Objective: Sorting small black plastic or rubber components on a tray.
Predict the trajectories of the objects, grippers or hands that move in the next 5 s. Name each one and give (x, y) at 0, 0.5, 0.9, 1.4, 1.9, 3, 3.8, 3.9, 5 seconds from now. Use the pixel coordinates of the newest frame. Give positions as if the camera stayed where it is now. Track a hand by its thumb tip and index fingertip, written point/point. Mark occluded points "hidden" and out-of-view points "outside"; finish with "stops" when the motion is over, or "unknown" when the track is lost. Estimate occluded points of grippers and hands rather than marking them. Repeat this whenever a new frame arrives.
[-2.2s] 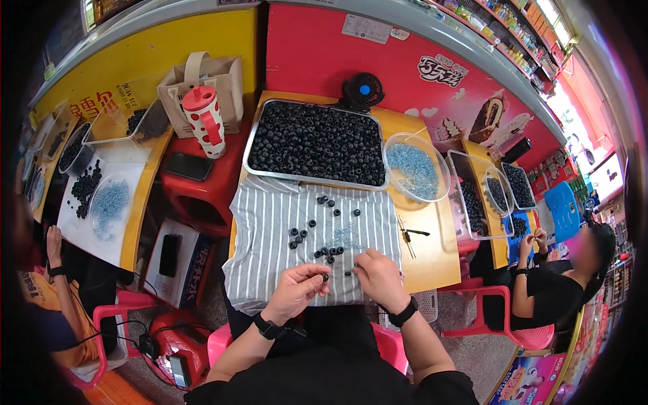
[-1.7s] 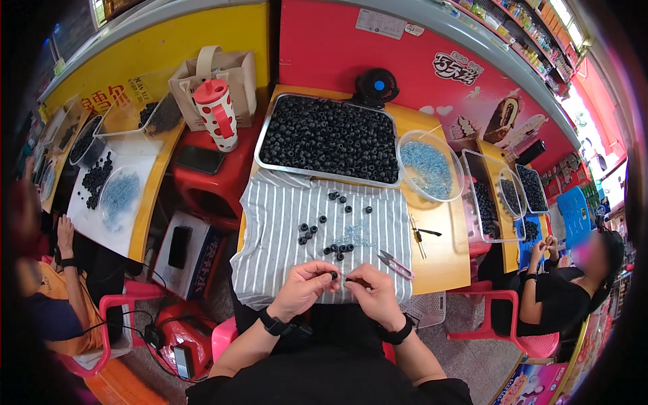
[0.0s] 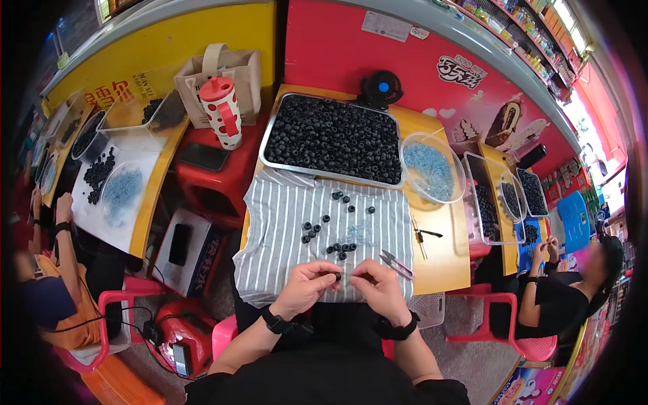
right hand: (353, 279)/(356, 274) (341, 281)/(349, 282) (358, 286)/(366, 283) (348, 284)/(351, 280) (341, 282)/(346, 282) (345, 282)/(348, 280) (344, 280)/(345, 279) (342, 283)/(340, 274) (339, 290)/(332, 275)

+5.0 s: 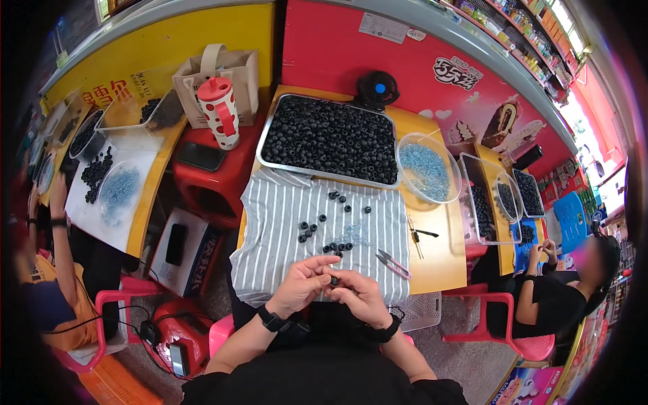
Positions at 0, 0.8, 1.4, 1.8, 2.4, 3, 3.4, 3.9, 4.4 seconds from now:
left hand: (328, 277)/(337, 259) (328, 273)/(335, 262) (332, 281)/(338, 270) (336, 287)/(342, 277) (332, 284)/(335, 272) (331, 288)/(339, 268) (326, 277)/(334, 261) (328, 279)/(334, 279) (328, 274)/(334, 265)
right hand: (336, 289)/(329, 274) (347, 282)/(351, 268) (344, 282)/(344, 278) (347, 285)/(347, 282) (344, 286)/(342, 282) (336, 296)/(333, 287) (441, 243)/(441, 235) (361, 268)/(362, 258) (341, 277)/(342, 269)

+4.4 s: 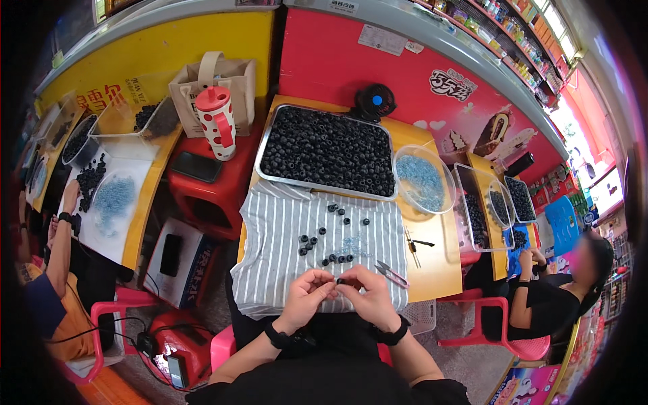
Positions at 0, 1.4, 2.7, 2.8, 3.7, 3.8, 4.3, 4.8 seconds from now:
right hand: (341, 288)/(342, 280) (336, 290)/(341, 289) (345, 212)/(340, 207) (342, 214)/(337, 211) (349, 290)/(352, 286) (348, 290)/(351, 286) (339, 288)/(341, 282) (338, 289)/(341, 287)

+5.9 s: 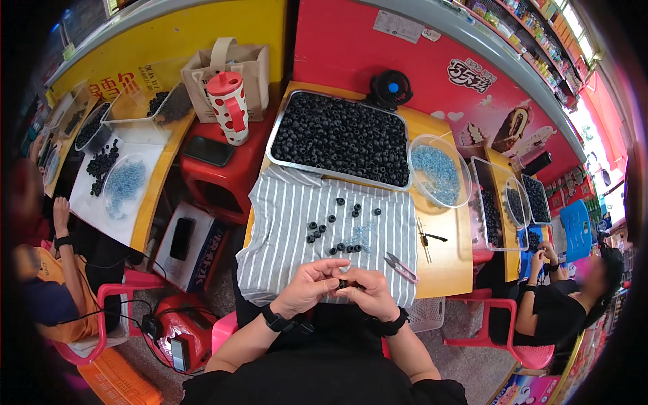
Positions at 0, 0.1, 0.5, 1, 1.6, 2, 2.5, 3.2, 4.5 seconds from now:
left hand: (337, 281)/(347, 261) (336, 280)/(346, 259) (335, 282)/(346, 263) (343, 279)/(351, 256) (353, 285)/(357, 266) (376, 315)/(385, 301) (372, 307)/(376, 289) (332, 267)/(336, 267) (334, 270)/(343, 262)
right hand: (339, 292)/(338, 281) (339, 291)/(337, 278) (338, 291)/(337, 280) (349, 283)/(345, 273) (346, 290)/(342, 280) (339, 306)/(338, 291) (333, 301)/(332, 290) (389, 262)/(391, 255) (371, 257)/(376, 257)

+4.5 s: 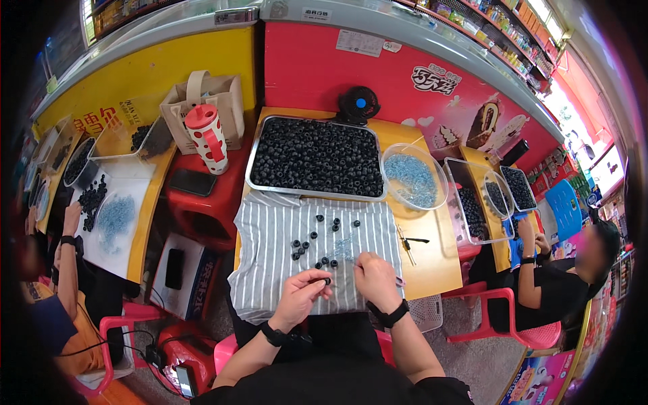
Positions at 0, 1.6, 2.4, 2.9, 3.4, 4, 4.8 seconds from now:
black ring-shaped component: (327, 280) (304, 276) (322, 286) (320, 279) (325, 282) (326, 283) (322, 280)
left hand: (321, 283)/(329, 275) (296, 279)/(302, 270) (315, 288)/(320, 280) (313, 282)/(318, 272) (318, 285)/(325, 275) (318, 285)/(326, 276) (314, 282)/(321, 272)
right hand: (356, 268)/(362, 266) (311, 267)/(312, 264) (329, 290)/(328, 285) (336, 237)/(335, 220) (313, 213)/(315, 188) (304, 208)/(311, 189) (306, 186)/(317, 186)

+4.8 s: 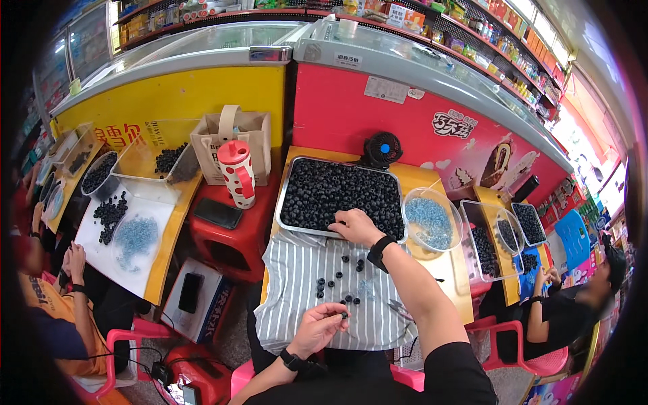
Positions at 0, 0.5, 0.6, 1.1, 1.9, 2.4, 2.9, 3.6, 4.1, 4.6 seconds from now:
handful of small black components: (341, 223) (341, 272) stops
right hand: (331, 226)/(340, 226) (333, 278)/(345, 272) (332, 279)/(340, 274) (364, 296)/(354, 289) (360, 297)/(357, 290) (348, 296)/(349, 291) (363, 305)/(366, 300) (369, 345)/(366, 330) outside outside

